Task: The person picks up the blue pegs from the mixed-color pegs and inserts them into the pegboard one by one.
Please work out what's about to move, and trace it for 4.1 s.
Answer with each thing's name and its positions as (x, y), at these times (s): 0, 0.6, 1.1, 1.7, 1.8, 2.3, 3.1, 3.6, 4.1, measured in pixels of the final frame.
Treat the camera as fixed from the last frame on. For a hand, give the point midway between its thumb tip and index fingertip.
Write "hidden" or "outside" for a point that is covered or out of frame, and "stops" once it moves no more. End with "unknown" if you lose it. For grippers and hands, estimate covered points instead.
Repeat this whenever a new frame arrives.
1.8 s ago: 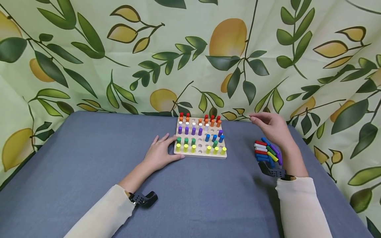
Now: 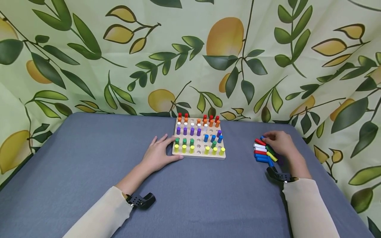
blue peg: (263, 139) (261, 131) (253, 129) (236, 122) (232, 121) (207, 122) (199, 135) stops
right hand: (267, 138) (262, 127) (254, 126) (239, 120) (235, 118) (209, 120) (200, 133) (200, 137) (200, 138)

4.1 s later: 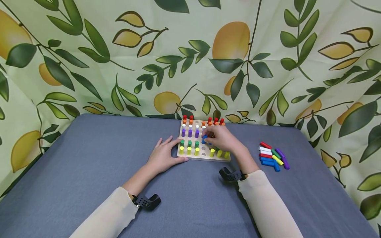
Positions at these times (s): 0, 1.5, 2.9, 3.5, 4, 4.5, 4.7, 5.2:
blue peg: (267, 163) (267, 163) (265, 164) (269, 158) (258, 150) (230, 134) (221, 130) (205, 123)
right hand: (205, 141) (255, 150) (269, 167) (273, 159) (259, 149) (232, 131) (223, 127) (206, 123)

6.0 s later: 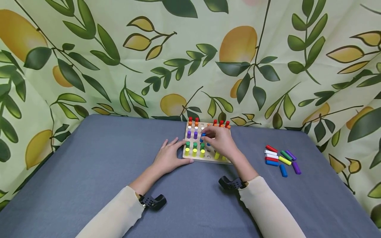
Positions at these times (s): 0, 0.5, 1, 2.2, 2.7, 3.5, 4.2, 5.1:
blue peg: (272, 163) (272, 163) (272, 163) (272, 163) (272, 163) (272, 163) (267, 163) (263, 151)
right hand: (203, 137) (202, 140) (203, 141) (215, 135) (250, 140) (274, 164) (269, 165) (263, 149)

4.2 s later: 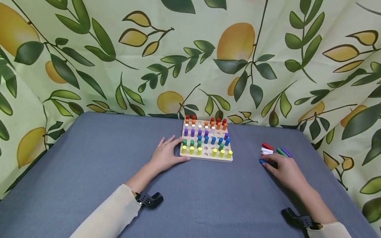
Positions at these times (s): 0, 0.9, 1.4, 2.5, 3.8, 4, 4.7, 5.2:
blue peg: (263, 161) (259, 149) (231, 133) (199, 130) (196, 139) stops
right hand: (265, 163) (260, 147) (233, 131) (200, 128) (195, 138) (195, 139) (206, 135) (256, 141)

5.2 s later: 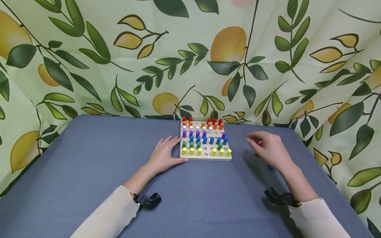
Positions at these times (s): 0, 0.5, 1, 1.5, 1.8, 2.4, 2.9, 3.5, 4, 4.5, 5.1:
blue peg: (271, 167) (271, 167) (271, 167) (268, 161) (266, 156) (251, 145) (221, 132) (190, 124) (185, 130) (183, 137) (184, 138)
right hand: (249, 139) (271, 148) (271, 161) (271, 164) (268, 159) (251, 139) (221, 130) (190, 123) (184, 128) (183, 136) (184, 138)

